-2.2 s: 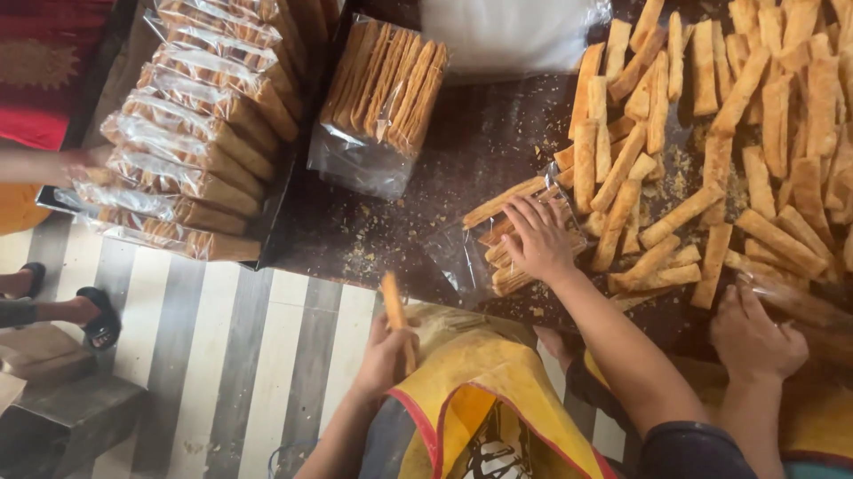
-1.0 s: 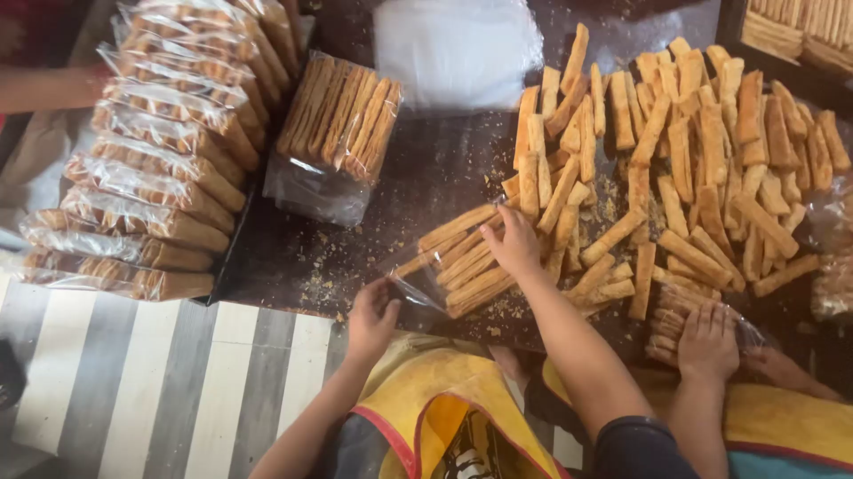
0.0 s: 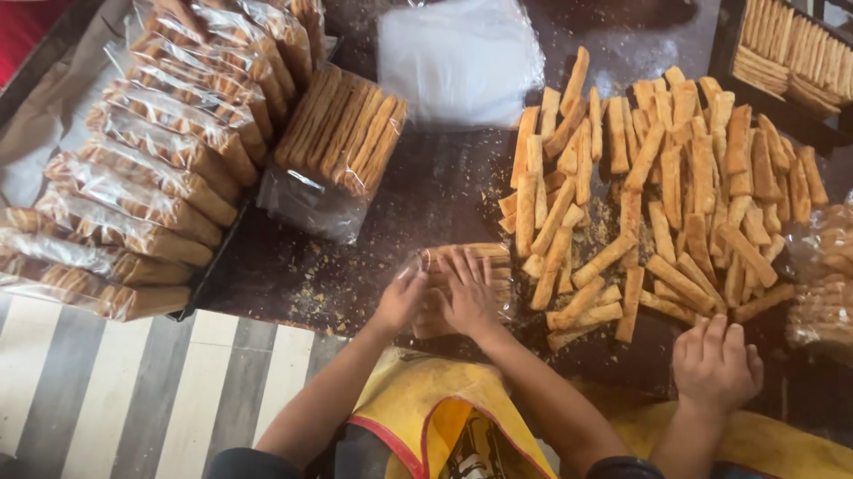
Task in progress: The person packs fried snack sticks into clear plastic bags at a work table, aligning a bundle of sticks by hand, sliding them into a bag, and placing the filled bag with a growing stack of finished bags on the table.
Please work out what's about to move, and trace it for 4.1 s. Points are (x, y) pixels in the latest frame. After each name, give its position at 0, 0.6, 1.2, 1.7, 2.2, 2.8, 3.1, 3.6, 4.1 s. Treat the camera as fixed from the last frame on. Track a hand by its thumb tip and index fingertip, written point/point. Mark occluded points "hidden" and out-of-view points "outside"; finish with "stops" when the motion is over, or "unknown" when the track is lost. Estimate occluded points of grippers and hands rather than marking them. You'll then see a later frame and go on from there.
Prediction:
clear plastic bag of snack sticks: (462, 286) (428, 280) (304, 116) (341, 125) stops
clear plastic bag of snack sticks: hidden hidden hidden (421, 200) (397, 300) (366, 301) (367, 297) (438, 301) (442, 319)
left hand: (422, 277)/(423, 260) (390, 271)/(393, 274) (260, 162)/(274, 163) (377, 273)/(384, 242) (390, 263)/(399, 251) (338, 260)/(343, 247) (309, 245)/(308, 236) (391, 318)/(388, 312) (412, 301)/(413, 270)
right hand: (434, 289)/(440, 253) (480, 275)/(478, 263) (409, 128)/(421, 93) (418, 247)/(416, 247) (449, 310)/(448, 306) (430, 348)/(433, 332) (432, 345)/(430, 343) (432, 338)/(446, 346) (479, 333)/(469, 326)

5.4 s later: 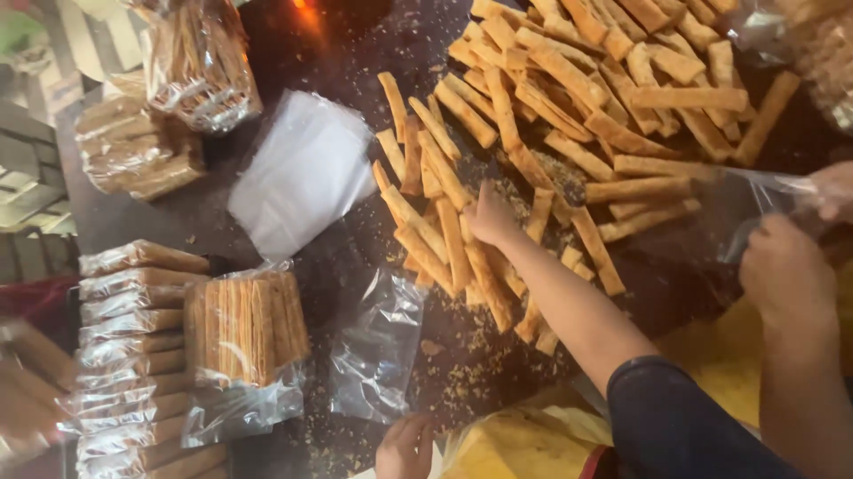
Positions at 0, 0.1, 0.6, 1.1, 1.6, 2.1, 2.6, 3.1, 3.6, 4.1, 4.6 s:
clear plastic bag of snack sticks: (378, 346) (378, 346) (378, 346) (378, 346) (378, 346) (378, 346) (375, 366) (389, 385) (413, 383) (396, 393) (391, 375)
bundle of fried snack sticks: hidden hidden (494, 194) (542, 218) (519, 205) (437, 308) outside (372, 410) (386, 361) (377, 384) (376, 359)
left hand: (425, 425)/(425, 416) (430, 406)/(428, 396) (459, 269)/(452, 260) (494, 134)/(458, 124) (496, 240)/(485, 213) (462, 372)/(435, 339) outside (410, 420)/(390, 401) (426, 373)/(390, 356) (423, 448)/(398, 425) (436, 472)/(424, 452)
right hand: (468, 207)/(485, 183) (457, 222)/(474, 201) (492, 219)/(489, 209) (549, 235)/(530, 243) (532, 243)/(531, 233) (458, 342)/(451, 321) (412, 446)/(388, 419) (407, 442)/(402, 437) (440, 453)/(425, 447) (410, 377)/(398, 344) (420, 346)/(409, 316)

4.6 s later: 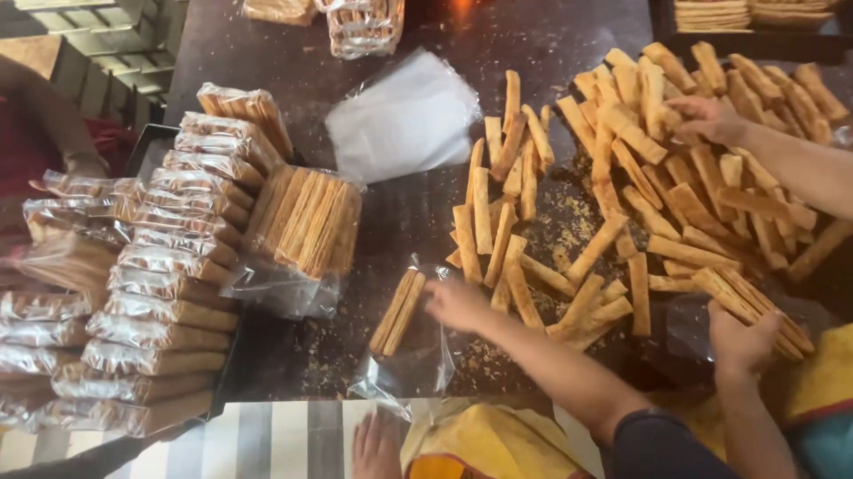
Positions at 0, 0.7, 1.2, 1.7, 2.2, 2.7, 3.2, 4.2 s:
bundle of fried snack sticks: hidden hidden (562, 200) (472, 175) (501, 198) (503, 245) (443, 334) (434, 331)
left hand: (396, 433)/(393, 411) (472, 271)/(456, 252) (497, 242)/(489, 230) (479, 210)/(458, 190) (460, 265)/(458, 246) (500, 289)/(490, 267) (445, 390)/(419, 352) (432, 368)/(421, 341)
right hand: (431, 315)/(428, 286) (517, 246)/(516, 228) (553, 231)/(559, 220) (503, 189)/(506, 173) (526, 194)/(530, 165) (514, 290)/(509, 256) (436, 366)/(441, 335) (408, 397)/(410, 393)

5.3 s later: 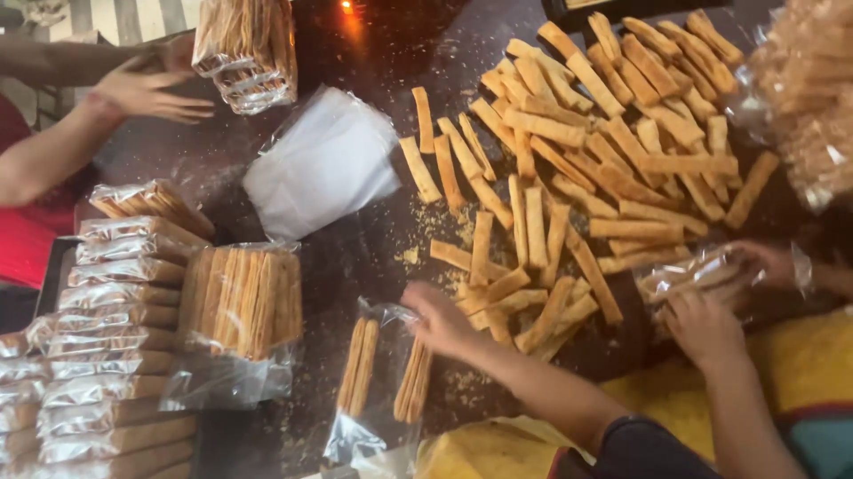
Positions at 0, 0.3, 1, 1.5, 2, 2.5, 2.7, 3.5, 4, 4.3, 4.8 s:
clear plastic bag of snack sticks: (380, 379) (369, 382) (361, 380) (361, 380) (361, 380) (377, 365) (367, 370) (383, 345) (383, 342) (396, 358) (396, 363)
bundle of fried snack sticks: (414, 379) (388, 370) (388, 370) (388, 370) (388, 370) (388, 370) (388, 370) (398, 344) hidden hidden hidden
bundle of fried snack sticks: hidden (442, 157) (482, 166) (443, 260) (410, 354) (333, 442) outside (366, 365) hidden hidden hidden
right hand: (406, 319)/(403, 301) (459, 178)/(459, 161) (494, 185)/(490, 161) (455, 269)/(447, 245) (421, 375)/(416, 348) (375, 424)/(370, 399) outside/(376, 451) (374, 387)/(372, 363) (382, 395)/(365, 357) (379, 383)/(361, 357) (374, 389)/(361, 368)

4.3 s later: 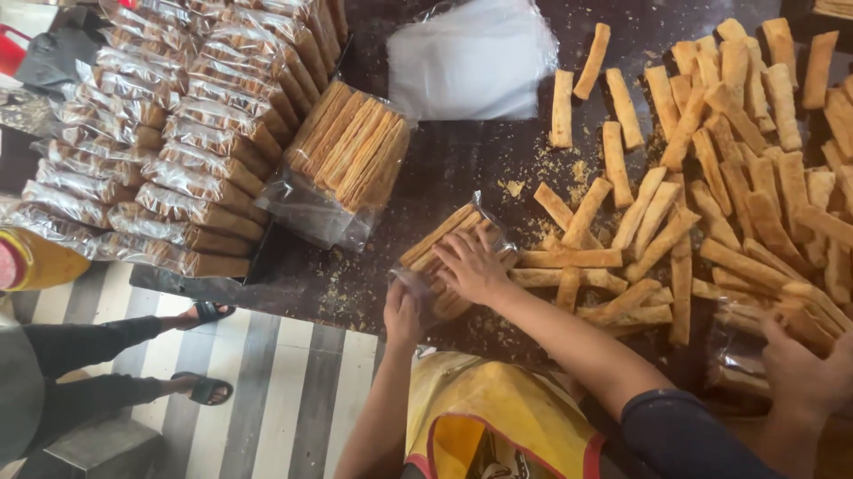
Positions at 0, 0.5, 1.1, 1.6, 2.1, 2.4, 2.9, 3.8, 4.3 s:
clear plastic bag of snack sticks: (453, 263) (457, 266) (459, 264) (464, 251) (458, 260) (463, 268) (471, 278) (483, 291) (479, 296)
bundle of fried snack sticks: (437, 236) (437, 236) (437, 236) (437, 236) (437, 236) (437, 236) (454, 246) (467, 259) (463, 261)
single fried snack stick: (585, 213) (585, 213) (584, 204) (313, 275) (390, 333) (404, 340) (402, 300) (394, 307) (402, 305)
left hand: (412, 290)/(414, 278) (422, 289)/(418, 269) (574, 238)/(567, 209) (271, 318)/(248, 291) (397, 367)/(383, 333) (392, 366)/(398, 349) (387, 325)/(393, 298) (379, 328)/(384, 308) (393, 322)/(397, 303)
right hand: (439, 271)/(436, 242) (433, 274)/(429, 252) (437, 280)/(427, 249) (436, 263)/(428, 234) (436, 266)/(427, 240) (442, 274)/(431, 248) (474, 235)/(483, 209) (502, 246)/(505, 236) (499, 249)/(502, 241)

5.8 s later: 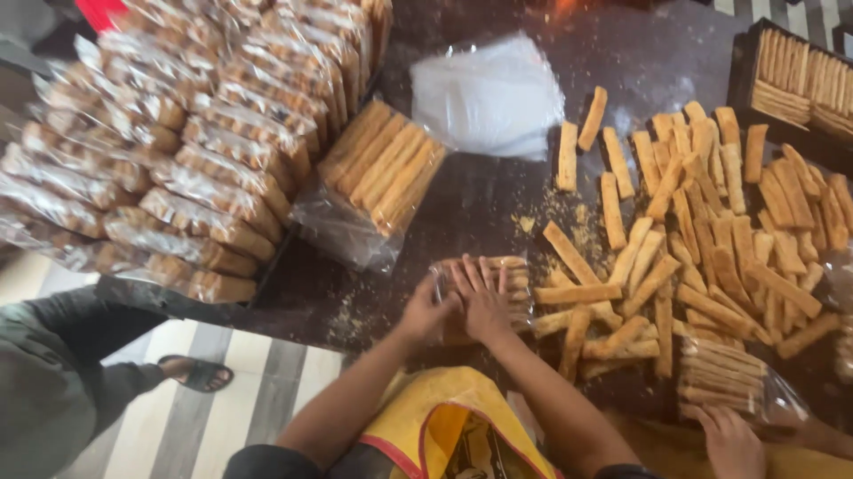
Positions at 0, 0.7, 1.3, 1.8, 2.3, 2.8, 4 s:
clear plastic bag of snack sticks: (482, 299) (439, 259) (362, 136) (365, 130) stops
empty clear plastic bag: hidden hidden hidden hidden (469, 235) (466, 315) (463, 335)
left hand: (458, 296)/(449, 266) (394, 257)/(405, 261) (311, 157)/(325, 154) unknown
right hand: (451, 291)/(455, 259) (527, 309)/(533, 294) (460, 213)/(468, 185) (442, 145)/(464, 119) (446, 261)/(453, 253) (533, 353)/(530, 356) (494, 398)/(495, 379)

